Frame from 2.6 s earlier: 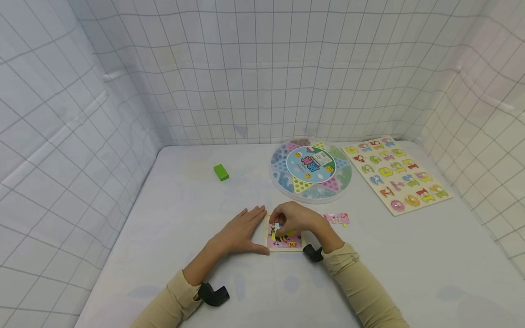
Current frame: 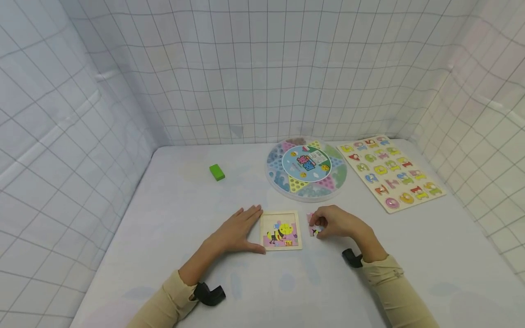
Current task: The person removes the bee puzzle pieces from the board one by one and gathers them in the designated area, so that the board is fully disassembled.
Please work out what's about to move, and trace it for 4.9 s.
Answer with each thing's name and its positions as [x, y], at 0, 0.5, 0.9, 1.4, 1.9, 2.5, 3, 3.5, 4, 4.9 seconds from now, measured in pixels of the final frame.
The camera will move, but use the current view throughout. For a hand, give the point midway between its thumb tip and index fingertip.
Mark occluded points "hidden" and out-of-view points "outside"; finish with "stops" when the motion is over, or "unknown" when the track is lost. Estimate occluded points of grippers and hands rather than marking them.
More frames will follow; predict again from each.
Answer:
right hand: [306, 232] [306, 232] [298, 227] [277, 229] stops

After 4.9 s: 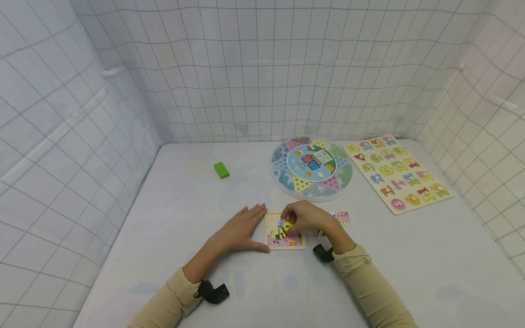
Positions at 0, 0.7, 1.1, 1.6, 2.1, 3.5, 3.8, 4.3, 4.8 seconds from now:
puzzle piece with striped bee body and blue wing: [284, 229] [284, 228] [285, 227] [300, 226] [326, 227] [332, 230] [332, 230] [330, 235] [330, 235]
right hand: [276, 228] [276, 228] [278, 227] [292, 226] [318, 228] [326, 231] [326, 232] [313, 229] [286, 230]

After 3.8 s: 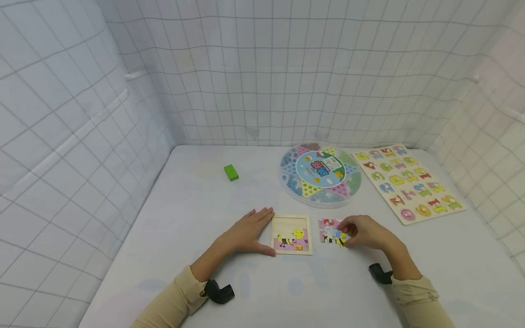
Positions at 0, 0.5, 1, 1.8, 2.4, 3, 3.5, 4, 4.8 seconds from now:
puzzle piece with yellow bee face: [300, 233] [300, 233] [300, 233] [299, 235] [299, 235] [299, 234] [300, 234] [300, 233] [317, 231]
right hand: [333, 238] [320, 235] [293, 234] [291, 237] [291, 237] [292, 235] [292, 235] [292, 234] [309, 233]

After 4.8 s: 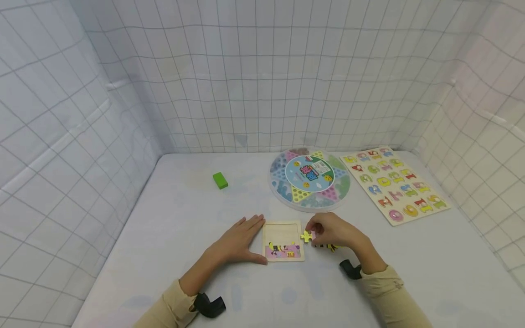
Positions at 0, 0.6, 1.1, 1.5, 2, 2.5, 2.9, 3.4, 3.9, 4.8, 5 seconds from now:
puzzle piece with yellow bee face: [308, 236] [341, 237] [346, 242] stops
right hand: [301, 238] [333, 239] [338, 243] [337, 243] [337, 243] [320, 238] [292, 238] [270, 241] [262, 248] stops

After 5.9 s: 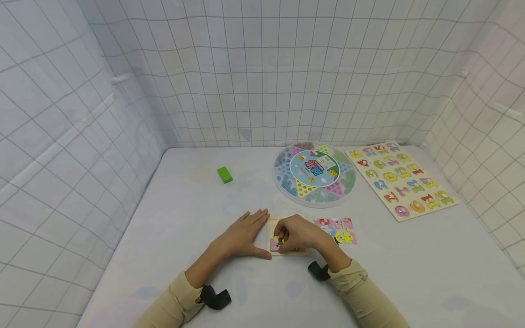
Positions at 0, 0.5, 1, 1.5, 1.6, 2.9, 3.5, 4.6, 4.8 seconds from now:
pink corner puzzle piece with bee tail: [276, 243] [276, 242] [276, 241] [288, 241] [290, 241] [325, 248] stops
right hand: [269, 245] [269, 243] [269, 243] [281, 241] [284, 242] [316, 250] [315, 251] [297, 245] [288, 243]

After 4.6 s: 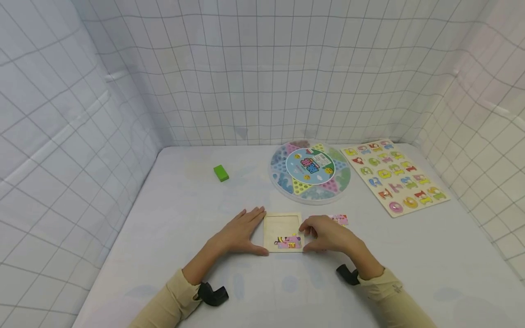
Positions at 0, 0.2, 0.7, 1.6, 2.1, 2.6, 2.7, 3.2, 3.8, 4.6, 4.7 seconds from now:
pink edge puzzle piece with bee legs: [283, 243] [283, 243] [282, 243] [283, 242] [284, 237] [283, 237] [284, 236] [292, 239] [329, 243] [333, 244] [332, 246]
right hand: [293, 242] [285, 241] [272, 241] [274, 245] [274, 240] [273, 239] [273, 240] [283, 240] [319, 244] [321, 245] [317, 243]

